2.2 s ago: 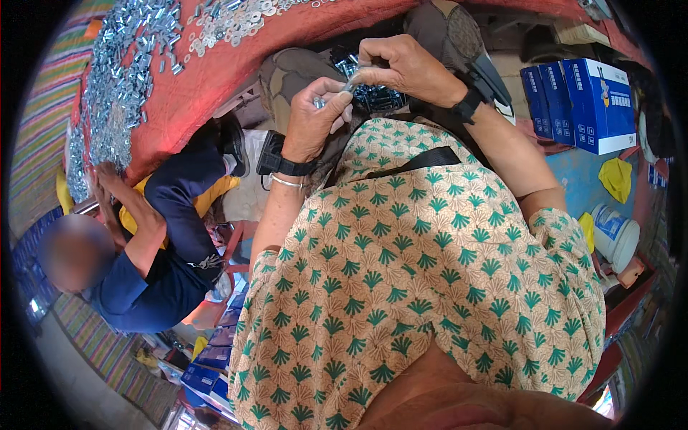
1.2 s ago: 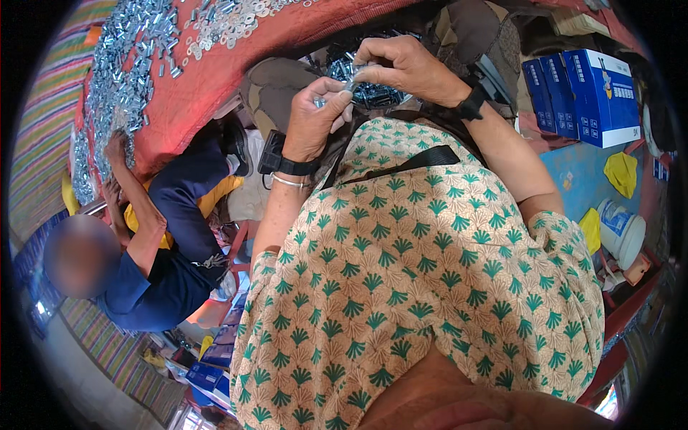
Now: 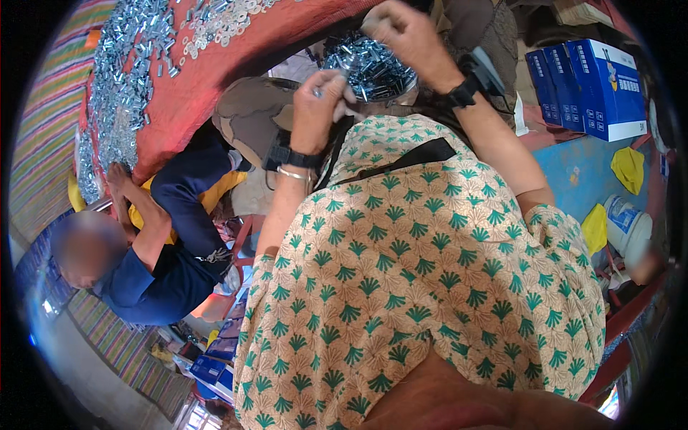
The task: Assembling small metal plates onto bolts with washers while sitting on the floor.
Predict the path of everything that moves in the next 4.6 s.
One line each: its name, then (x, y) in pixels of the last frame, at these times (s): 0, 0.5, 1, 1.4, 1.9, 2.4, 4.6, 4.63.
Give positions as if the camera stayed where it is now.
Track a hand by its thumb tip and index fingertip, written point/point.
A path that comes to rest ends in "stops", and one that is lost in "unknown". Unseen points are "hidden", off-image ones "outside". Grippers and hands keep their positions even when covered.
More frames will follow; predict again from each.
steel bolt: hidden (338, 95) (260, 36) outside outside outside outside outside
steel bolt: (317, 92) (324, 110) (276, 69) (273, 46) (269, 14) outside outside outside
left hand: (337, 76)/(342, 78) (323, 82)/(337, 76) (258, 36)/(269, 21) outside outside outside outside outside
right hand: (363, 32)/(373, 28) (408, 17)/(409, 12) outside outside outside outside outside outside

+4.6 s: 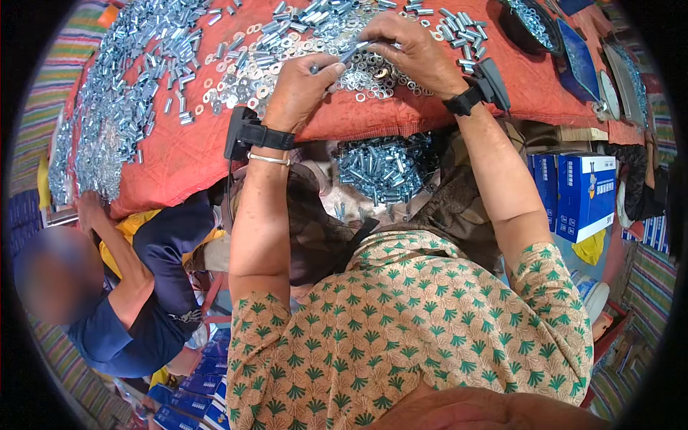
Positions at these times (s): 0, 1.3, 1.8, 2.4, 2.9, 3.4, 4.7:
steel bolt: (344, 58) (282, 41) (294, 42) (316, 47) (287, 41) (331, 48) (333, 33)
steel bolt: (314, 69) (259, 70) (268, 69) (290, 69) (264, 70) (300, 71) (306, 60)
steel sleeve: (350, 51) (281, 33) (294, 36) (315, 42) (285, 34) (332, 43) (332, 24)
flat steel washer: hidden hidden (355, 29) (314, 36) hidden hidden hidden
left hand: (341, 68)/(344, 67) (279, 48)/(287, 52) (289, 47)/(300, 50) (308, 53)/(318, 57) (282, 50)/(292, 48) (323, 56)/(332, 60) (330, 40)/(336, 43)
right hand: (370, 48)/(363, 36) (343, 32)/(335, 29) (356, 30)/(359, 26) (326, 42)/(324, 32) (330, 62)/(327, 61) (339, 27)/(340, 26) outside

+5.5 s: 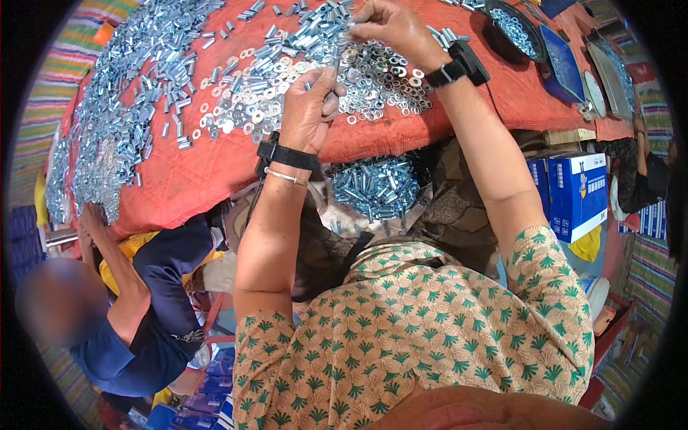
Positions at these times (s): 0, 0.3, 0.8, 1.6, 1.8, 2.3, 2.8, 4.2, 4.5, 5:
steel bolt: (338, 61) (354, 71) (361, 83) (359, 82) (360, 85) (357, 87) (357, 88) hidden hidden hidden
steel bolt: (307, 86) (323, 89) (327, 92) (323, 93) (325, 93) (323, 96) (323, 97) (309, 90) (309, 86) (341, 87)
steel sleeve: (339, 55) (357, 68) (363, 80) (360, 80) (361, 83) (358, 85) (358, 86) hidden hidden hidden
steel sleeve: hidden hidden hidden hidden hidden hidden hidden (355, 44) (359, 50) (350, 76)
small steel nut: (349, 24) (361, 60) (367, 70) (364, 71) (365, 74) (363, 78) (362, 77) hidden hidden hidden
left hand: (332, 69)/(337, 72) (348, 78)/(351, 80) (356, 91)/(356, 89) (352, 89)/(354, 90) (352, 89)/(354, 91) (351, 91)/(353, 93) (351, 92)/(354, 96) (310, 83)/(323, 65) (313, 77)/(325, 63) (335, 90)/(341, 81)
right hand: (355, 29)/(357, 25) (365, 61)/(361, 52) (365, 77)/(370, 70) (363, 74)/(362, 67) (364, 76)/(365, 71) (362, 80)/(358, 70) (362, 82)/(362, 74) (358, 50)/(354, 40) (360, 57)/(351, 46) (358, 71)/(348, 60)

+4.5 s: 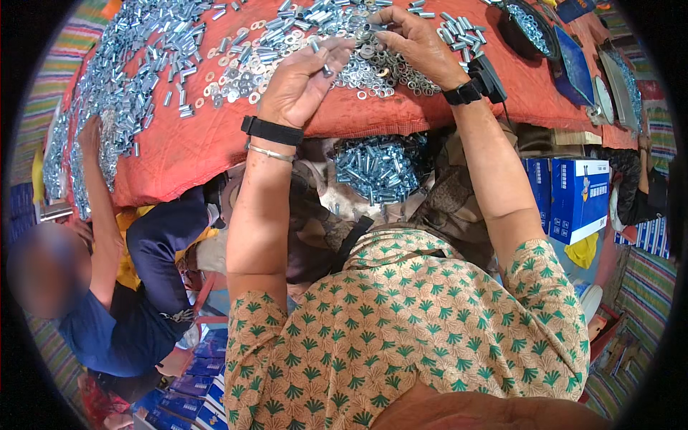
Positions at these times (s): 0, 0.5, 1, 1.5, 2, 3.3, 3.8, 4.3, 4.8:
steel bolt: (321, 60) (355, 64) (349, 63) (352, 66) (324, 57) (309, 57) (333, 55) (306, 48) (304, 49)
steel sleeve: (376, 28) (364, 54) (367, 54) (365, 53) (324, 52) (309, 53) (333, 52) (306, 45) (303, 46)
flat steel washer: hidden hidden hidden hidden hidden (348, 24) (334, 39) hidden hidden
left hand: (327, 51)/(340, 39) (348, 66)/(355, 58) (343, 71)/(348, 61) (347, 76)/(352, 63) (324, 61)/(333, 61) (303, 57)/(315, 59) (327, 61)/(338, 60) (303, 54)/(313, 52) (302, 55)/(308, 52)
right hand: (376, 36)/(368, 24) (373, 49)/(364, 37) (378, 56)/(368, 43) (376, 52)/(371, 44) (335, 49)/(335, 46) (348, 23)/(356, 24) (346, 38)/(345, 30) (359, 58)/(356, 53) (350, 64)/(345, 61)

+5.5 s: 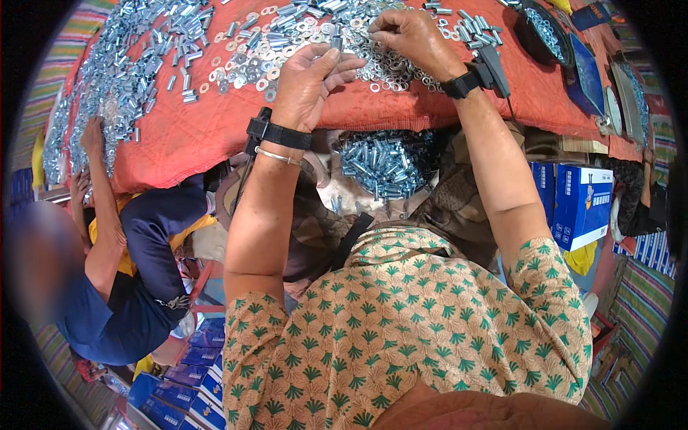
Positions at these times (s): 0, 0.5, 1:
steel bolt: (335, 43) (344, 48) (353, 53)
steel sleeve: (335, 41) (344, 46) (353, 52)

